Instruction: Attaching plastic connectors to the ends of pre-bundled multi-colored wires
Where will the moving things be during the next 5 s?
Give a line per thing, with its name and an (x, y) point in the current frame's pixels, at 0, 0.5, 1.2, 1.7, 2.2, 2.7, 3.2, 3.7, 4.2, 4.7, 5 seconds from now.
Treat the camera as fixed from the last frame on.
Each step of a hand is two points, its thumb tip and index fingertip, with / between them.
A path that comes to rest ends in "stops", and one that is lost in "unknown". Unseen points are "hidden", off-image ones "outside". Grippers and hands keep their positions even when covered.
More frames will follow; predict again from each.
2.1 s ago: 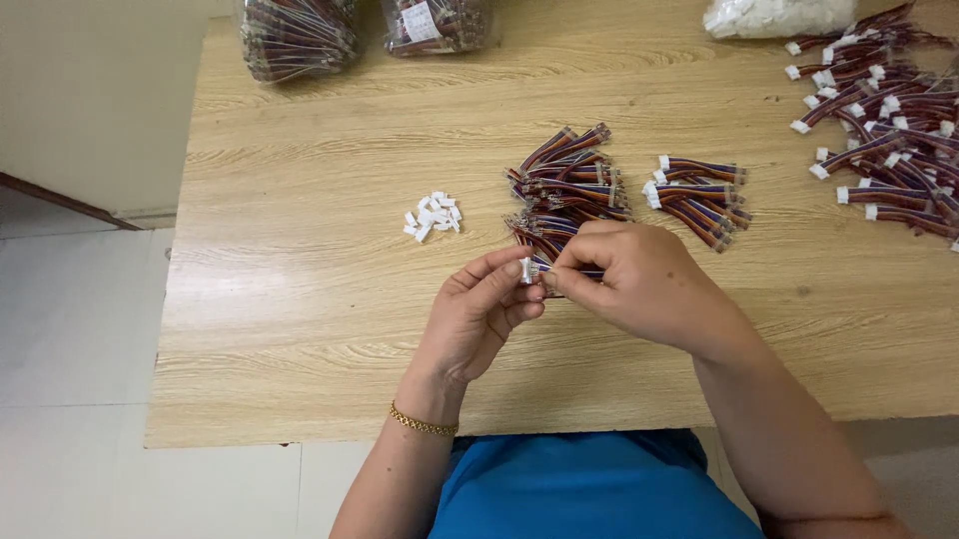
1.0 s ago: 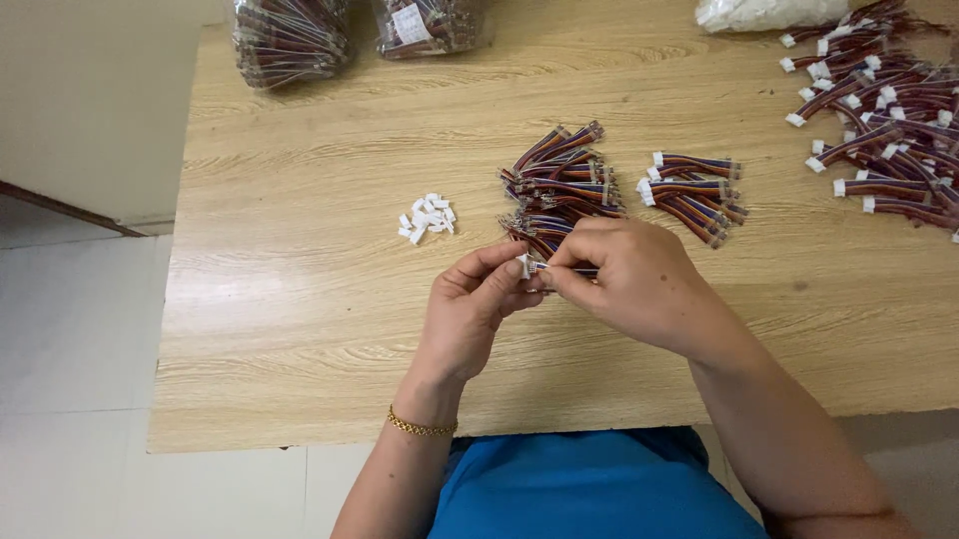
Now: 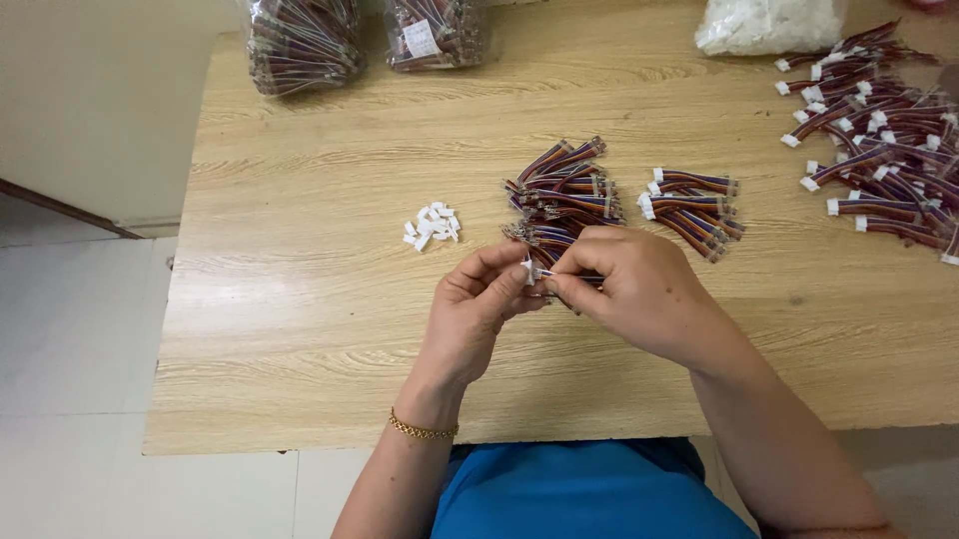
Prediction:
multi-colored wire ribbon: (584, 277) (580, 274) (584, 271) (586, 275) (586, 272) (591, 275) (595, 270) (593, 275) (593, 273) (595, 276) (560, 277)
left hand: (522, 271)/(524, 249) (522, 270)/(524, 253) (529, 266)/(532, 248) (527, 270)/(529, 252) (525, 270)/(529, 252) (524, 269)/(530, 250) (529, 272)/(535, 253) (532, 274)/(536, 256) (537, 275)/(543, 259) stops

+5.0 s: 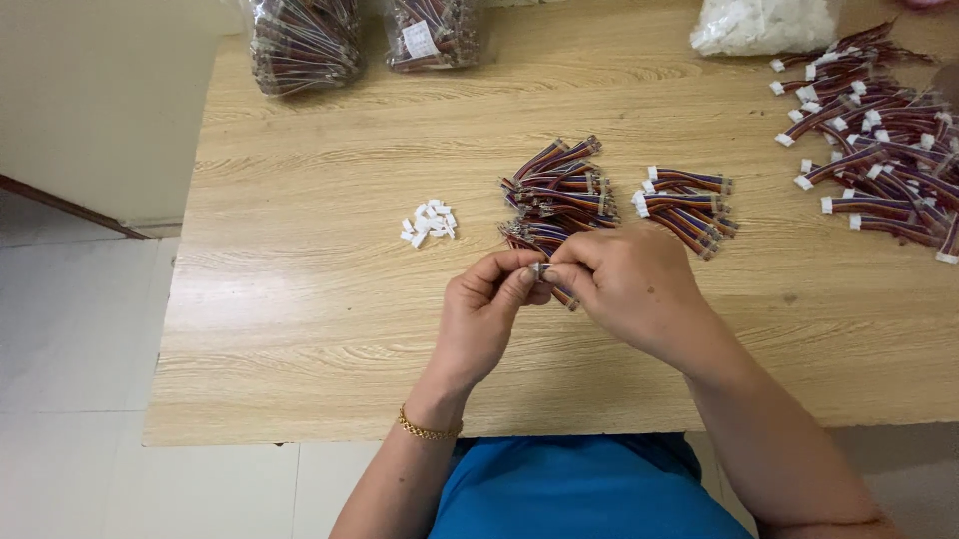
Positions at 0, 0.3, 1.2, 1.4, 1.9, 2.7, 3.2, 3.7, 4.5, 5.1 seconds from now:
white plastic connector: (535, 271) (530, 268) (530, 264) (531, 266) (520, 237) (507, 233) (486, 238) (475, 240) (529, 256) (544, 268)
multi-colored wire ribbon: (550, 269) (576, 262) (543, 265) (542, 268) (570, 241) (567, 242) (549, 252) (540, 252) (560, 270) (572, 277)
left hand: (527, 269)/(537, 256) (523, 267)/(532, 252) (526, 263)/(536, 250) (524, 266)/(534, 249) (512, 241)/(520, 223) (520, 254)/(527, 253) (535, 252)/(541, 263) (546, 264)/(552, 270) (537, 282)/(543, 280) (542, 289)/(549, 288)
right hand: (549, 262)/(556, 270) (557, 259)/(558, 274) (544, 258)/(557, 270) (544, 259)/(555, 275) (558, 250)/(556, 253) (579, 248)/(580, 254) (566, 263)/(564, 264) (561, 268)/(562, 273) (581, 286)/(583, 267) (568, 289)/(577, 298)

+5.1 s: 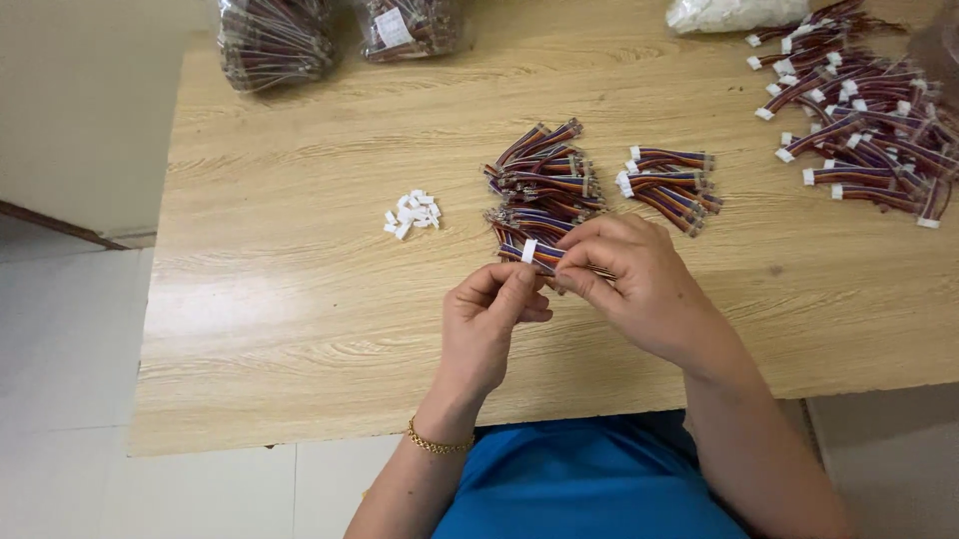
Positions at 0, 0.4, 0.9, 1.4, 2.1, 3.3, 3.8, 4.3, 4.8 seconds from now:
white plastic connector: (529, 252) (522, 257) (498, 275) (499, 271) (499, 273) (529, 259) (580, 189) (604, 194) (607, 201)
multi-colored wire ribbon: (557, 259) (546, 265) (531, 279) (516, 270) (518, 272) (547, 259) (605, 199) (632, 205) (646, 216)
left hand: (528, 273)/(536, 272) (505, 262)/(508, 246) (498, 263)/(513, 251) (495, 267)/(507, 253) (499, 270)/(509, 254) (516, 262)/(519, 245) (486, 231)/(486, 210) (533, 274)/(532, 257) (527, 276)/(526, 254)
right hand: (554, 270)/(563, 279) (543, 271)/(550, 288) (537, 322)/(528, 312) (534, 281)/(539, 294) (532, 282)/(539, 289) (539, 269)/(546, 281) (600, 229)/(584, 209) (639, 210)/(639, 202) (555, 286)/(571, 278)

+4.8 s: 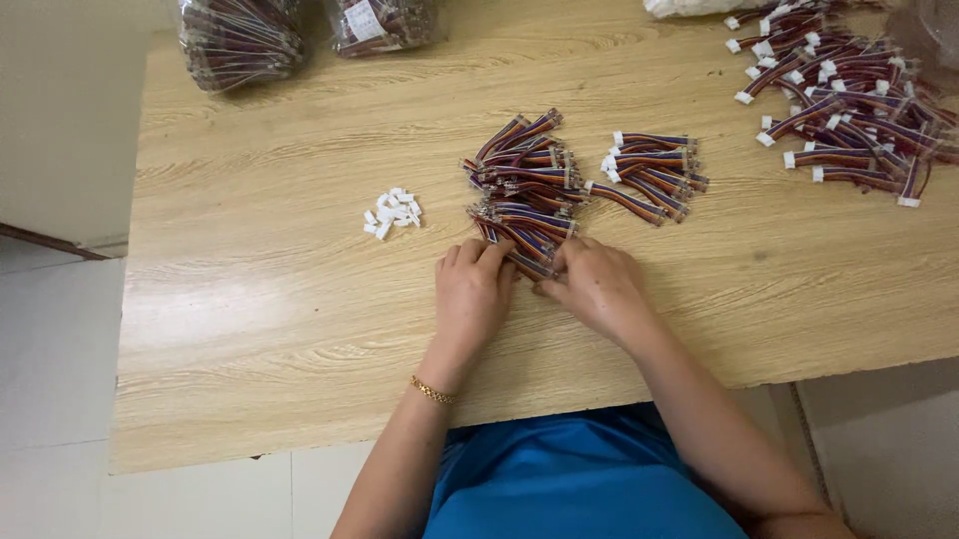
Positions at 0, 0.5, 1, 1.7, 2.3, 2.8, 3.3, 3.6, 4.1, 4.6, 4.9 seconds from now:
multi-colored wire ribbon: hidden (539, 236) (559, 266) (526, 265) (525, 286) (533, 291) (533, 287) (537, 282) (552, 268) (529, 287) (523, 269)
bunch of multi-colored wire ribbons: (524, 240) (541, 266) (570, 292) (502, 282) stops
left hand: (512, 271)/(510, 249) (525, 255)/(523, 222) (563, 313)/(555, 233) (463, 272)/(467, 243) (532, 298)/(537, 287) (537, 297)/(543, 298) (538, 295)/(542, 295) (531, 290)/(538, 293) (518, 290)/(526, 296) (524, 296)/(526, 293) (516, 278)/(511, 250)
right hand: (540, 280)/(557, 271) (572, 254)/(563, 231) (571, 264)/(561, 235) (547, 252)/(548, 215) (532, 267)/(524, 242) (539, 268)/(526, 251) (540, 270)/(527, 250) (547, 264)/(537, 245) (583, 243)/(578, 216) (532, 290)/(542, 282) (535, 270)/(532, 276)

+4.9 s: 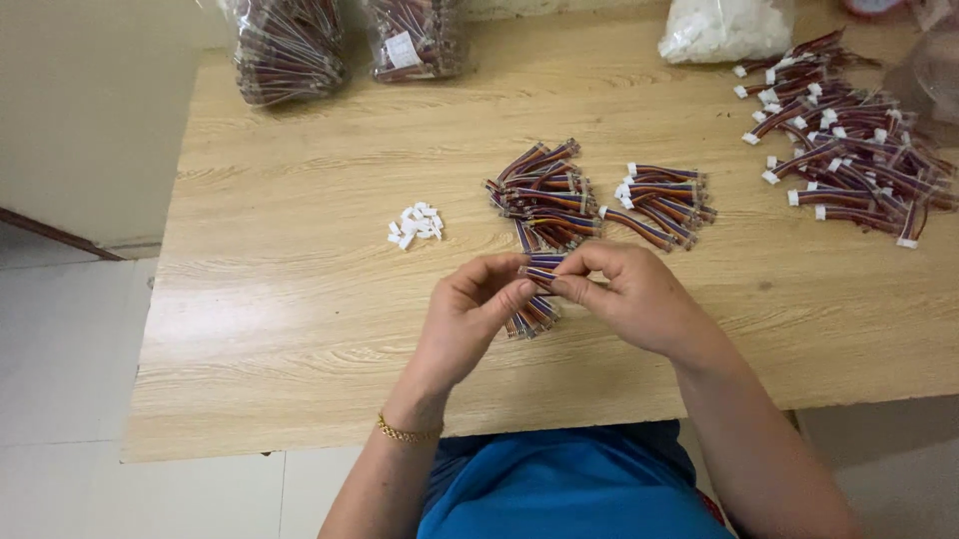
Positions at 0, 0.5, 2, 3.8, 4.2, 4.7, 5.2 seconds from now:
multi-colored wire ribbon: (542, 279) (544, 273) (541, 271) hidden hidden (546, 334) (600, 311)
left hand: (536, 287)/(532, 261) (546, 281)/(542, 269) (530, 275)/(534, 277) (542, 300)/(546, 305) (530, 324)/(532, 328) (533, 332)/(536, 341) (410, 263)/(413, 246)
right hand: (554, 279)/(551, 286) (551, 282)/(550, 286) (549, 277)/(548, 281) (541, 297)/(559, 310) (532, 327)/(542, 332) (545, 341)/(543, 353) (599, 312)/(597, 318)

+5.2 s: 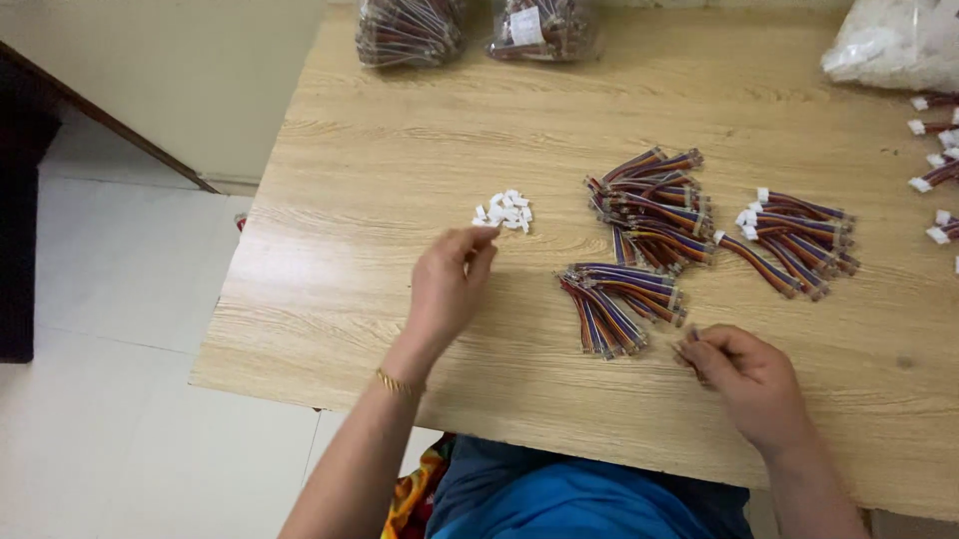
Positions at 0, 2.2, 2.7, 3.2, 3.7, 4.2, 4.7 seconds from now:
multi-colored wire ribbon: (691, 347) hidden hidden (729, 356) (725, 346) (722, 344) (729, 350)

